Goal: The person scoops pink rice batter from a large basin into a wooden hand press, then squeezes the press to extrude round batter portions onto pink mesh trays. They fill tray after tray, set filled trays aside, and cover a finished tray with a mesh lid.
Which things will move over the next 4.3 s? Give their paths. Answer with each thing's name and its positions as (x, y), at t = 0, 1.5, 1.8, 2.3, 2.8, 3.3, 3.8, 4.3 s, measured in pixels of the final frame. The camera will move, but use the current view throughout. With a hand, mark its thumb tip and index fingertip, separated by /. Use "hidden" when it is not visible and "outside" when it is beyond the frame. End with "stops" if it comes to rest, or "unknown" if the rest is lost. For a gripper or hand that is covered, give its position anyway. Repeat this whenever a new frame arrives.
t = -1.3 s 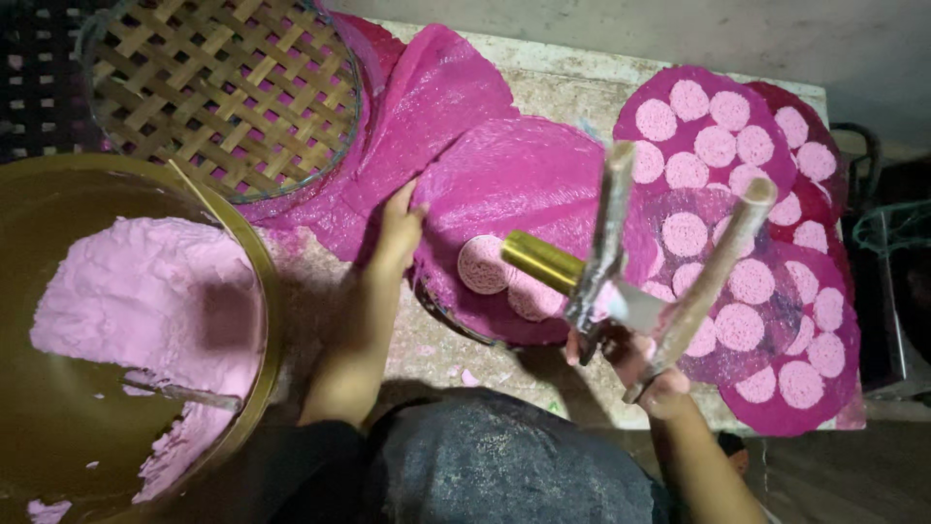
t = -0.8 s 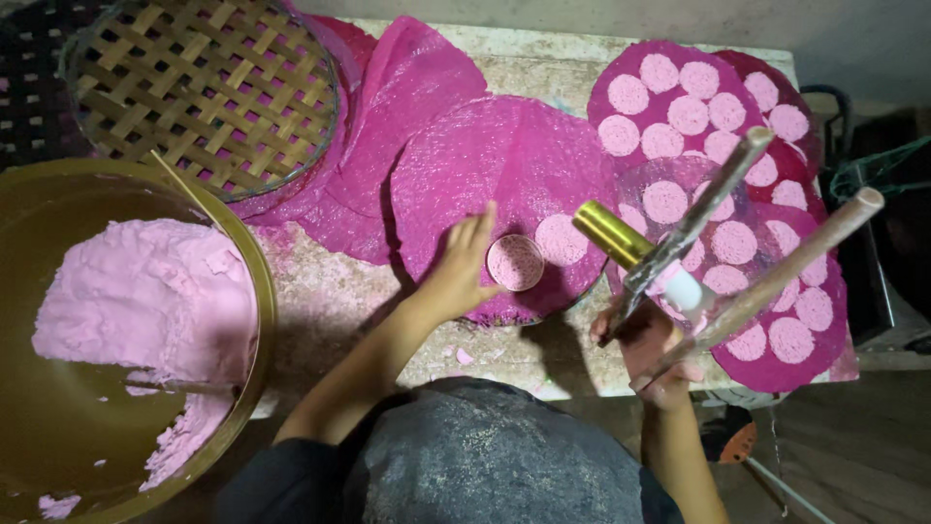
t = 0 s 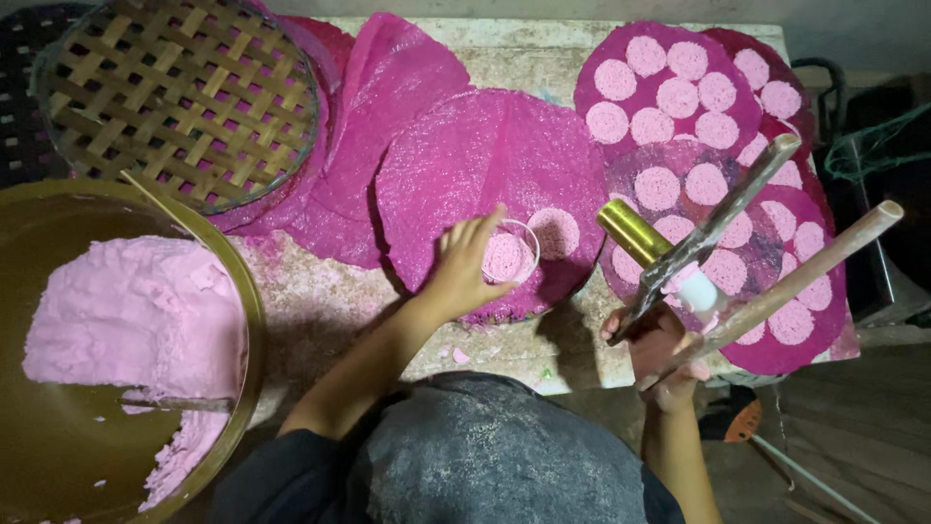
wooden hand press with brass barrel: (687, 284) (461, 221) (478, 221) (451, 213) (471, 205) (507, 204) (651, 230) (663, 232)
small white ring mold: (509, 250) (446, 248) (446, 248) (446, 248) (446, 248) (446, 248) (451, 245) (447, 226)
left hand: (514, 288)/(498, 204) (315, 153)/(343, 161) (354, 162)/(377, 171) (318, 139)/(344, 154) (341, 128)/(367, 143) (414, 172)/(440, 178) (463, 257)/(462, 215) (462, 261)/(431, 178)
right hand: (705, 379)/(637, 302) (504, 227)/(530, 277) (510, 228)/(546, 270) (483, 231)/(508, 261) (502, 218)/(524, 245) (537, 234)/(524, 253) (672, 286)/(624, 265) (680, 291)/(631, 268)

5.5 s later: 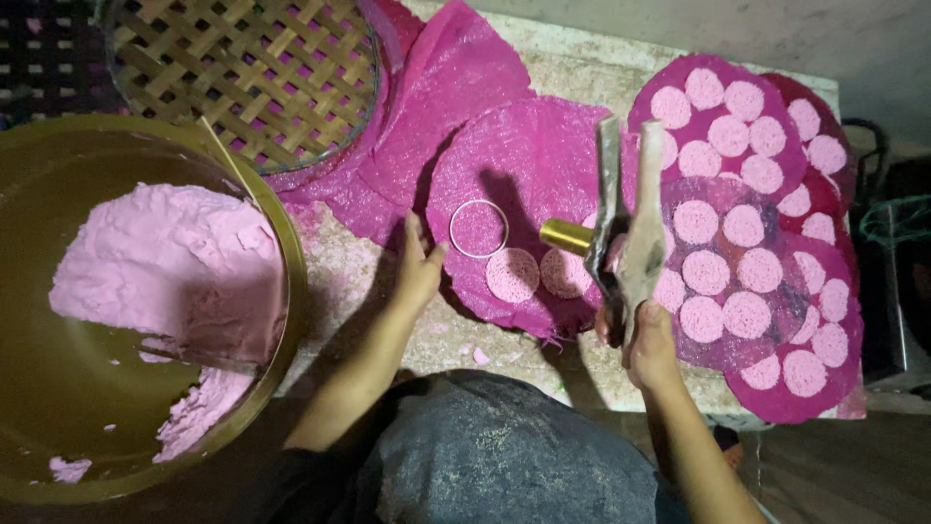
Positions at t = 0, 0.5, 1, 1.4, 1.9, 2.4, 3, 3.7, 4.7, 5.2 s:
wooden hand press with brass barrel: (623, 250) (614, 238) (516, 205) (522, 204) (513, 210) (643, 189) (584, 296) outside outside outside
small white ring mold: (477, 229) (477, 229) (477, 229) (477, 229) (477, 229) (502, 232) (489, 216) stops
round tray lined with pink mesh: (538, 215) (552, 201) stops
flat metal batter knife: (201, 358) (201, 358) (201, 358) (201, 358) (201, 358) (201, 358) (201, 358) (201, 358) (207, 318) (238, 379)
left hand: (445, 237)/(418, 200) (456, 229)/(419, 203) (372, 128)/(423, 149) (402, 132)/(438, 158) (387, 140)/(429, 163) (529, 256)/(528, 227) (555, 323)/(554, 248) outside/(230, 512) (0, 380)/outside (3, 369)/outside
right hand: (660, 301)/(608, 304) (649, 277)/(606, 296) (555, 218)/(563, 236) (557, 220)/(580, 236) (548, 225)/(558, 246) (694, 221)/(658, 261) (616, 357)/(611, 321) outside/(390, 468) (242, 308)/(237, 291) (290, 385)/(247, 366)

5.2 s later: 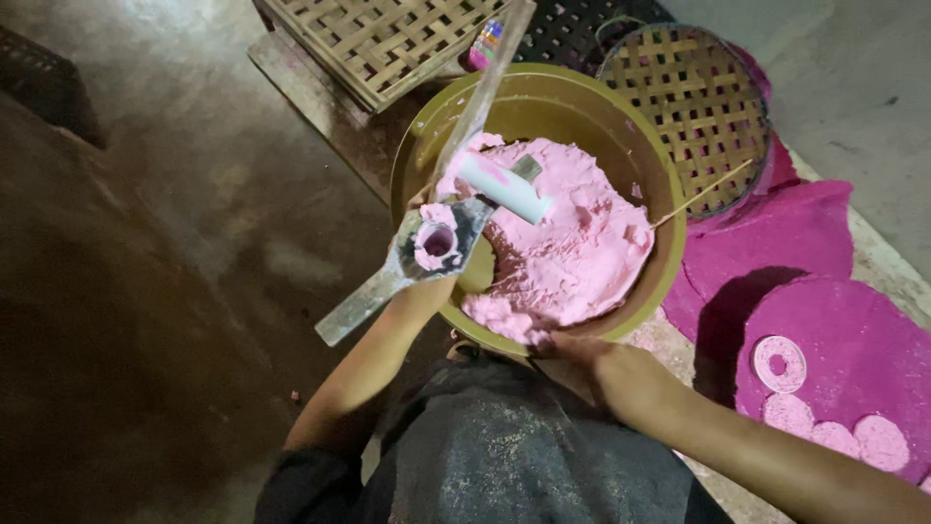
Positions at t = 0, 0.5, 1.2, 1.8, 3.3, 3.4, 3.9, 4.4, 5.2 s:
wooden hand press with brass barrel: (444, 221) (510, 249) (476, 183) (501, 205) (509, 175) (502, 173) (576, 228) (823, 456) outside
flat metal batter knife: (535, 335) (568, 262) (537, 284) (583, 251) (581, 232) (552, 235) (536, 270) (523, 301) (523, 301)
left hand: (475, 222)/(472, 196) (507, 261)/(526, 202) (493, 198)/(463, 137) (504, 219)/(501, 151) (519, 208)/(507, 139) (513, 200)/(501, 130) (577, 277)/(585, 269) (746, 441)/(743, 408) outside
right hand: (586, 374)/(554, 333) (613, 282)/(607, 272) (548, 310)/(544, 268) (623, 268)/(611, 250) (585, 257)/(581, 228) (568, 268)/(564, 239) (720, 256)/(734, 185) outside outside/(855, 509)

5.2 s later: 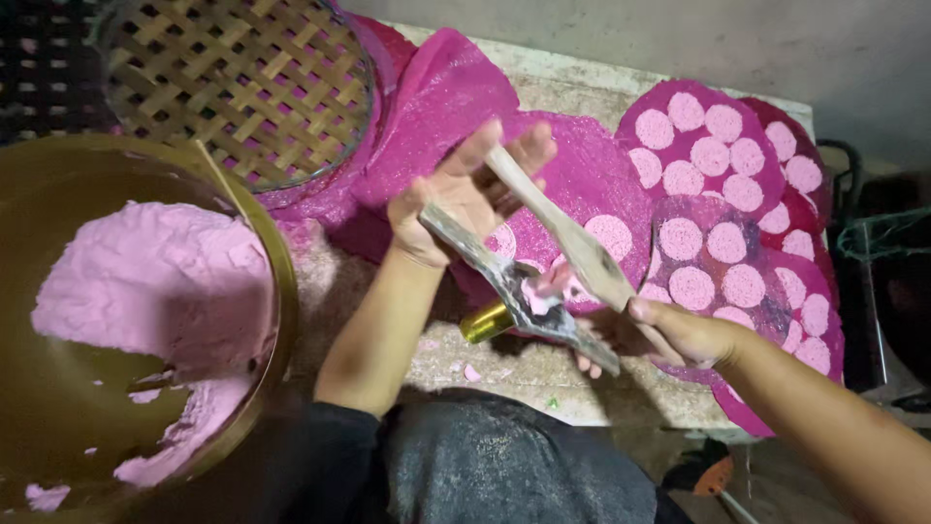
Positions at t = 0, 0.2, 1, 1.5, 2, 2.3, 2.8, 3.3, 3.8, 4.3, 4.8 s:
wooden hand press with brass barrel: (553, 284) (563, 251) (540, 221) (571, 217) (672, 280) (709, 298) (695, 296) (675, 296) (665, 294) (530, 274) (493, 240)
small white ring mold: (492, 243) (492, 243) (492, 243) (492, 243) (491, 249) (505, 209) (487, 236) (487, 236) (482, 257) (472, 255) (472, 255)
round tray lined with pink mesh: (550, 215) (550, 215) (550, 215) (550, 215) (550, 215) (550, 215) (537, 228) stops
left hand: (419, 181)/(492, 109) (463, 153)/(497, 128) (442, 90)/(474, 98) (463, 245)/(459, 200) (486, 283)/(486, 198) (504, 239)/(482, 146) (445, 240)/(416, 201) (451, 286)/(425, 243) (479, 292)/(480, 275) (409, 154)/(476, 141) (378, 162)/(402, 159)
right hand: (634, 299)/(566, 320) (641, 272)/(586, 289) (585, 246)/(580, 283) (609, 262)/(565, 263) (690, 356)/(627, 304) (724, 376)/(659, 316) (701, 376)/(644, 317) (692, 378)/(644, 313) (685, 374)/(631, 316) (599, 281)/(562, 318) (536, 251)/(548, 304)

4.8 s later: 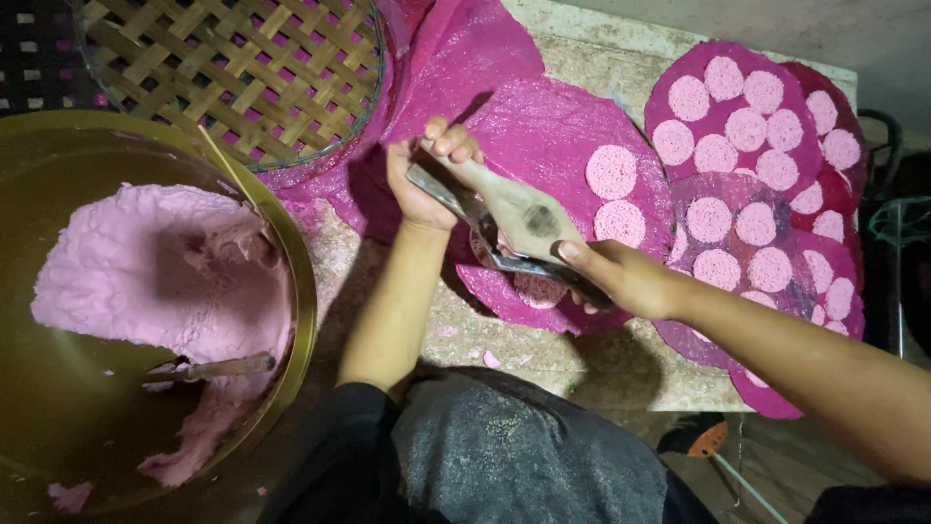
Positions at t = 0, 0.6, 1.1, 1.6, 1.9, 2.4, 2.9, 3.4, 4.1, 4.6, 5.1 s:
wooden hand press with brass barrel: (524, 230) (519, 210) (530, 205) (534, 223) (653, 264) (701, 302) (697, 298) (693, 293) stops
small white ring mold: (495, 245) (495, 245) (495, 245) (495, 245) (504, 244) (504, 244) (502, 240) (503, 242) (500, 238) (505, 197) (499, 193)
left hand: (402, 144)/(427, 142) (410, 111)/(429, 120) (426, 107)/(447, 116) (441, 143)/(473, 140) (475, 276)/(511, 270) (487, 270)/(501, 269) (492, 243)/(492, 238) (485, 274)/(482, 260) (499, 275)/(496, 193) (518, 237)/(493, 148) (459, 207)/(442, 177)
right hand: (569, 245)/(576, 294) (551, 236)/(546, 244) (559, 226)/(569, 253) (580, 269)/(548, 254) (687, 325)/(624, 286) (723, 370)/(679, 308) (719, 362)/(677, 302) (711, 356)/(673, 298) stops

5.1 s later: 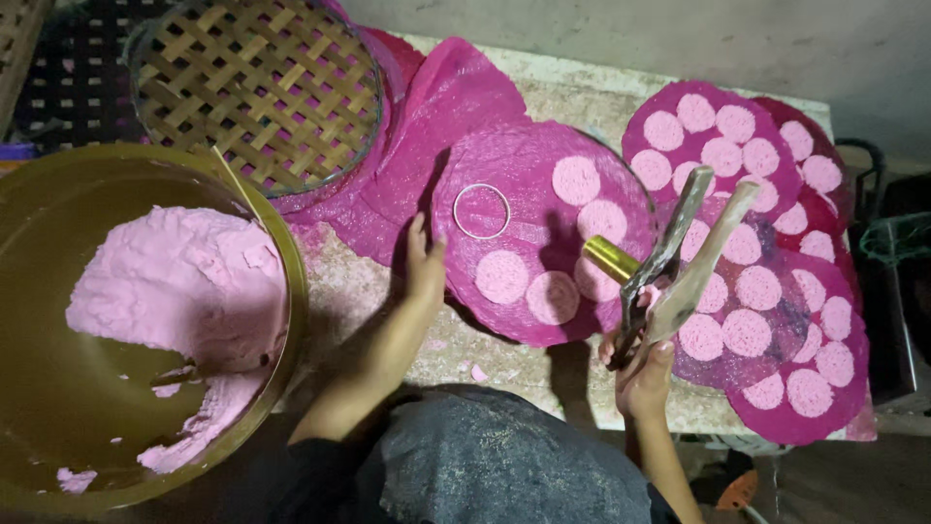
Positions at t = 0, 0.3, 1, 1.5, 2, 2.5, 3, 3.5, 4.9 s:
wooden hand press with brass barrel: (655, 291) (645, 284) (510, 220) (497, 221) (479, 211) (536, 161) (330, 512) (112, 370) outside
small white ring mold: (482, 211) (482, 224) (470, 235) stops
flat metal batter knife: (209, 368) (209, 368) (209, 368) (209, 368) (209, 368) (209, 368) (209, 368) (209, 368) (171, 360)
left hand: (444, 224)/(430, 198) (469, 255)/(475, 248) (374, 130)/(431, 146) (376, 146)/(413, 168) (352, 126)/(395, 155) (513, 239)/(510, 163) (333, 497)/(353, 471) (89, 414)/(130, 391) outside
right hand: (674, 346)/(641, 299) (669, 336)/(634, 288) (560, 233)/(572, 279) (529, 229)/(543, 243) (507, 232)/(517, 231) (581, 220)/(601, 206) (391, 523)/(423, 468) (253, 252)/(204, 262) (141, 360)/(135, 339)

